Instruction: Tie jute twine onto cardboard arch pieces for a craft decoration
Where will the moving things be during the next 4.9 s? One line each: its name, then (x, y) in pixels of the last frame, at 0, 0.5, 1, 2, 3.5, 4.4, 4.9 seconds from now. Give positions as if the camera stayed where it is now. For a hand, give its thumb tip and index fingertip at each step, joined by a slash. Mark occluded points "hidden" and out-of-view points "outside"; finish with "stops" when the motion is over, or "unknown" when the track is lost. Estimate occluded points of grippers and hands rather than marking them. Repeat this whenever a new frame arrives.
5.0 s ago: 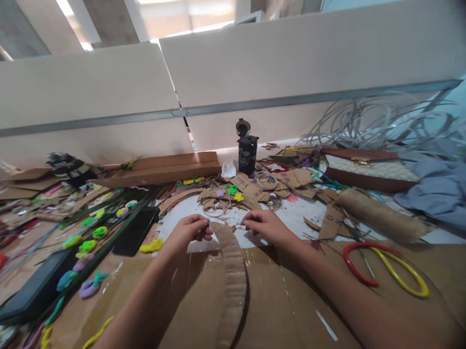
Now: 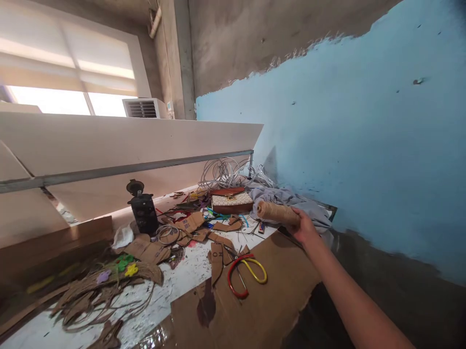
spool of jute twine: (277, 213) (227, 200) (196, 208) (236, 231) (226, 225) (195, 238) (201, 238)
right hand: (290, 208)/(290, 210) (242, 196)/(238, 196) (209, 201)/(201, 206) (229, 227)/(229, 210) (232, 220)/(232, 218) (193, 243)/(193, 221) (195, 247)/(198, 220)

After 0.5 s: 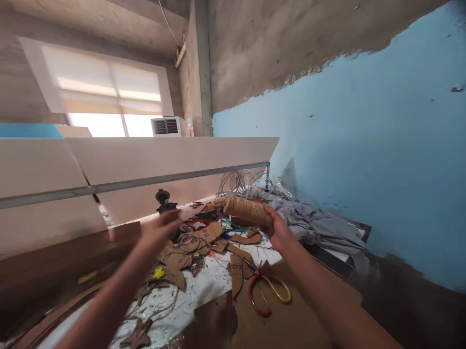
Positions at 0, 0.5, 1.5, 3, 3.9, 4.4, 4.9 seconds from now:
spool of jute twine: (248, 210) (219, 217) (257, 243) (246, 236) (218, 245) (224, 245) (238, 243)
left hand: (183, 218)/(182, 214) (205, 231)/(202, 242) (203, 210)/(201, 220) (159, 230)/(158, 229) (218, 251)/(216, 235) (207, 238)/(204, 242) (170, 217)/(166, 213)
right hand: (263, 207)/(259, 207) (233, 210)/(224, 215) (249, 237)/(249, 220) (252, 230)/(252, 229) (218, 250)/(216, 229) (219, 253)/(221, 229) (240, 254)/(234, 233)

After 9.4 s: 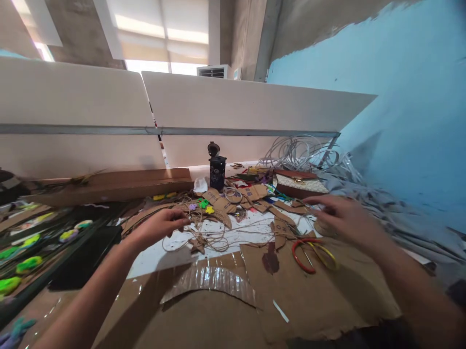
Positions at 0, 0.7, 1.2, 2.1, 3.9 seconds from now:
curved cardboard arch piece: (210, 279) (213, 278) (196, 268) (204, 263) (204, 263)
left hand: (193, 222)/(189, 228) (181, 292)/(182, 282) (164, 272)/(168, 276) (223, 230)/(227, 212) unknown

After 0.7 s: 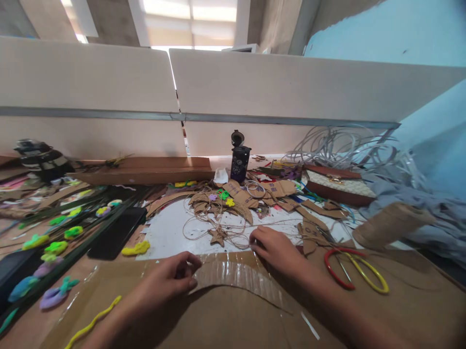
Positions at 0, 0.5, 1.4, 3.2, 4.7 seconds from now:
curved cardboard arch piece: (237, 274) (219, 262) (236, 264) (236, 264) (186, 252)
left hand: (201, 281)/(202, 270) (185, 258)/(188, 262) (245, 224)/(250, 205) unknown
right hand: (257, 243)/(253, 245) (277, 237)/(277, 240) (279, 215)/(275, 208) (275, 229)/(270, 231) (199, 241)/(201, 240)

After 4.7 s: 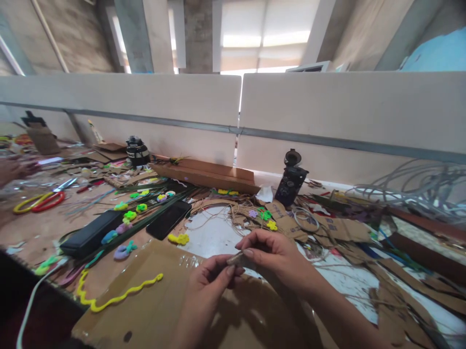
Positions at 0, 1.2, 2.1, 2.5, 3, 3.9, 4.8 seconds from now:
left hand: (239, 262)/(237, 259) (237, 265)/(237, 259) (233, 258)/(239, 259) (233, 259)/(238, 261) (232, 260)/(237, 264) (228, 256)/(238, 265) (226, 259)/(228, 268)

